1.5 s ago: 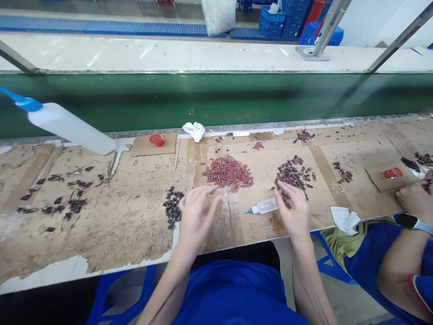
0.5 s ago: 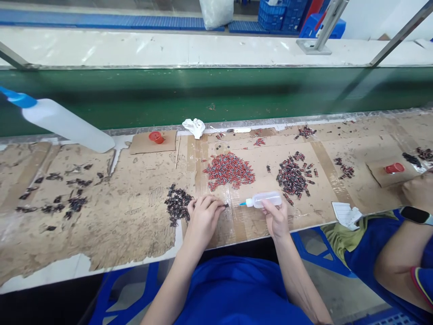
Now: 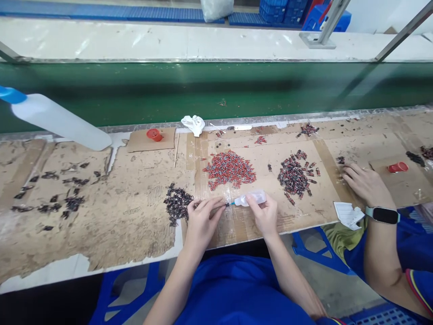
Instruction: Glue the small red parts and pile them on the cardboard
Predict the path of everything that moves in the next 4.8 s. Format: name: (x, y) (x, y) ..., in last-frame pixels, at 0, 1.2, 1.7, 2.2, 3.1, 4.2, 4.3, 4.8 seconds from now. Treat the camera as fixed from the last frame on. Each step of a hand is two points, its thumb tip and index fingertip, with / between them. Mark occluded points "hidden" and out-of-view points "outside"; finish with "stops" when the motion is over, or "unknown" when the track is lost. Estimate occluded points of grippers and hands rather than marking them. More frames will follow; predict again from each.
small glue bottle with blue nozzle: (249, 199) (256, 198) (267, 183) (270, 193) (270, 193) (270, 191) (269, 191) (249, 197)
small black plastic part: (226, 205) (226, 204) (220, 203) (216, 201) (221, 200) hidden hidden hidden
small red part: hidden hidden (232, 184) (226, 188) (223, 200) hidden hidden hidden
left hand: (222, 205)/(223, 202) (221, 204)/(225, 202) (213, 205)/(220, 204) (211, 205)/(217, 201) (219, 205)/(221, 201) (205, 198)/(211, 200) (210, 198)/(216, 202) (216, 207)/(217, 205)
right hand: (247, 195)/(246, 200) (254, 195)/(255, 198) (237, 185)/(235, 186) (229, 188)/(224, 189) (223, 202)/(220, 204) (265, 186)/(274, 183) (261, 188)/(268, 185) (245, 192)/(250, 199)

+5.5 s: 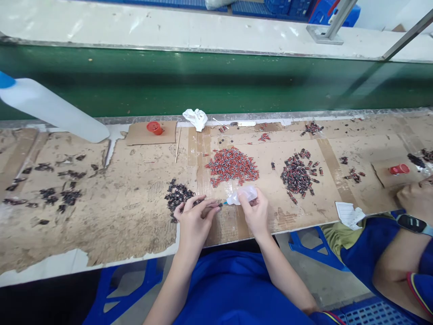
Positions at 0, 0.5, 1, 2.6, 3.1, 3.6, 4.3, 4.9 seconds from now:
small glue bottle with blue nozzle: (242, 196) (242, 196) (267, 193) stops
small black plastic part: (220, 205) (220, 205) (220, 207) (205, 187) (221, 188) (220, 190) (221, 194) (229, 201)
small red part: hidden hidden hidden hidden (225, 187) (222, 189) (223, 194) (230, 201)
left hand: (216, 205)/(217, 204) (216, 205)/(217, 203) (214, 204)/(219, 206) (200, 187)/(207, 184) (215, 193)/(219, 187) (216, 195)/(220, 190) (220, 200)/(221, 194) (230, 205)/(229, 200)
right hand: (238, 191)/(241, 197) (238, 192)/(240, 196) (261, 187)/(275, 179) unknown

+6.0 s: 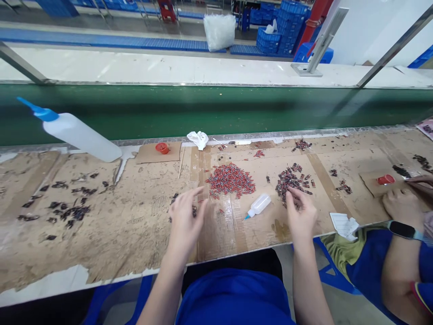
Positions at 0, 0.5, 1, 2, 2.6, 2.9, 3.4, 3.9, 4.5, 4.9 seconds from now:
small glue bottle with blue nozzle: (259, 205) (257, 205) (261, 208) (254, 214) (246, 214) (248, 213) (246, 214) (250, 213) (261, 206) (261, 206)
small black plastic part: hidden hidden hidden (226, 220) (224, 220) (225, 220) (224, 220) (225, 220) (210, 215) (202, 213)
left hand: (209, 201)/(208, 191) (189, 204)/(199, 207) (189, 205)/(195, 207) (221, 224)/(224, 218) (221, 222)/(222, 217) (220, 222)/(222, 218) (220, 221)/(222, 218) (220, 220)/(222, 217) (205, 217)/(209, 216) (197, 216)/(203, 212)
right hand: (285, 193)/(283, 189) (253, 198)/(263, 191) (262, 197)/(260, 209) (247, 210)/(248, 215) (239, 213)/(241, 218) (242, 211)/(243, 216) (240, 212)/(242, 218) (245, 210)/(246, 213) (224, 206)/(222, 206) (219, 205)/(217, 207)

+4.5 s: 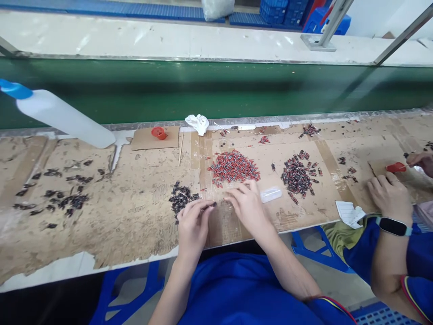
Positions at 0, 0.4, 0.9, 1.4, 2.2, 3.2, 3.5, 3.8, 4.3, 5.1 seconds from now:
small glue bottle with blue nozzle: (269, 195) (269, 195) (269, 195) (269, 195) (269, 195) (269, 195) (267, 197) (269, 197) (261, 196) (253, 200)
small black plastic part: (214, 204) (207, 203) (218, 206) (225, 209) (233, 210) hidden hidden hidden hidden hidden
small red part: hidden (223, 193) (221, 205) (227, 207) (235, 210) hidden hidden hidden hidden hidden
left hand: (209, 206)/(213, 204) (201, 206)/(207, 201) (213, 210)/(218, 204) (221, 213)/(226, 207) (231, 212)/(234, 210) (220, 203)/(221, 194) (191, 191)/(196, 195) (201, 193)/(205, 197) (225, 206)/(229, 201) (225, 206)/(225, 200)
right hand: (229, 195)/(226, 195) (224, 194)/(221, 196) (222, 206)/(217, 208) (227, 209)/(225, 205) (233, 210)/(233, 213) (275, 191)/(273, 190) (267, 199)/(268, 187) (262, 204)/(268, 194) (256, 194)/(257, 199) (247, 198)/(246, 201)

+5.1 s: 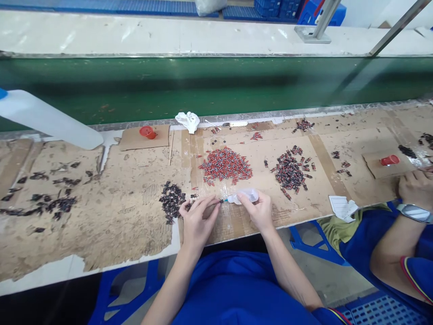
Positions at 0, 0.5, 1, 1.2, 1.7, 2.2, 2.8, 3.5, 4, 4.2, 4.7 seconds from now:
small glue bottle with blue nozzle: (244, 197) (243, 197) (261, 192) (264, 190) (264, 190) (264, 190) (264, 190) (264, 190) (264, 190) (263, 191) (266, 194)
small black plastic part: (221, 201) (220, 201) (221, 200) (217, 202) (192, 202) (203, 199) (208, 201) (229, 200) hidden hidden hidden
small red part: hidden hidden hidden hidden hidden (206, 197) (209, 199) (231, 199) hidden hidden hidden
left hand: (217, 204)/(217, 198) (217, 205)/(216, 198) (215, 202)/(221, 201) (211, 203)/(217, 202) (187, 209)/(192, 205) (199, 203)/(203, 199) (206, 205)/(209, 200) (229, 204)/(231, 199) (190, 194)/(202, 193) (188, 196)/(205, 192) (216, 201)/(220, 200)
right hand: (238, 195)/(238, 198) (237, 195)/(238, 200) (257, 191)/(263, 184) (254, 185)/(261, 178) (214, 180)/(212, 185) (205, 197)/(205, 196) (210, 200)/(208, 201) (231, 200)/(227, 198) (267, 190)/(267, 177) (259, 196)/(259, 187) (259, 193)/(258, 189)

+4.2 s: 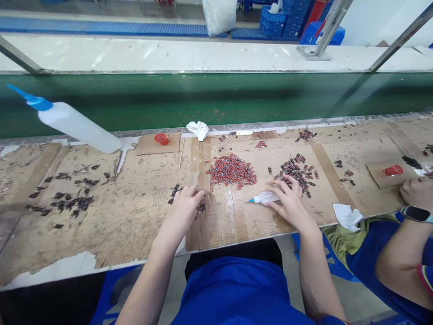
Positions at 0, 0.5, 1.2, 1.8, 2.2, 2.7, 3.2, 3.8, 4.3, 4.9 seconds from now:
small glue bottle with blue nozzle: (267, 197) (270, 199) (237, 202) (238, 201) (236, 201) (256, 204) stops
small black plastic part: hidden (224, 204) (215, 206) (215, 206) (215, 205) (212, 205) (190, 201) (202, 204) (210, 208) (212, 209)
small red part: hidden hidden hidden hidden hidden hidden hidden (206, 203) (212, 207) (213, 208)
left hand: (195, 199)/(211, 196) (221, 206)/(225, 205) (211, 206)/(208, 195) (211, 205)/(209, 198) (211, 205)/(211, 201) (206, 205)/(212, 206) (186, 204)/(190, 201) (197, 205)/(205, 204) (208, 210)/(212, 207) (210, 213)/(212, 208)
right hand: (262, 201)/(263, 193) (263, 198)/(262, 194) (231, 198)/(232, 202) (233, 197)/(233, 200) (231, 196)/(231, 201) (241, 194)/(254, 182) unknown

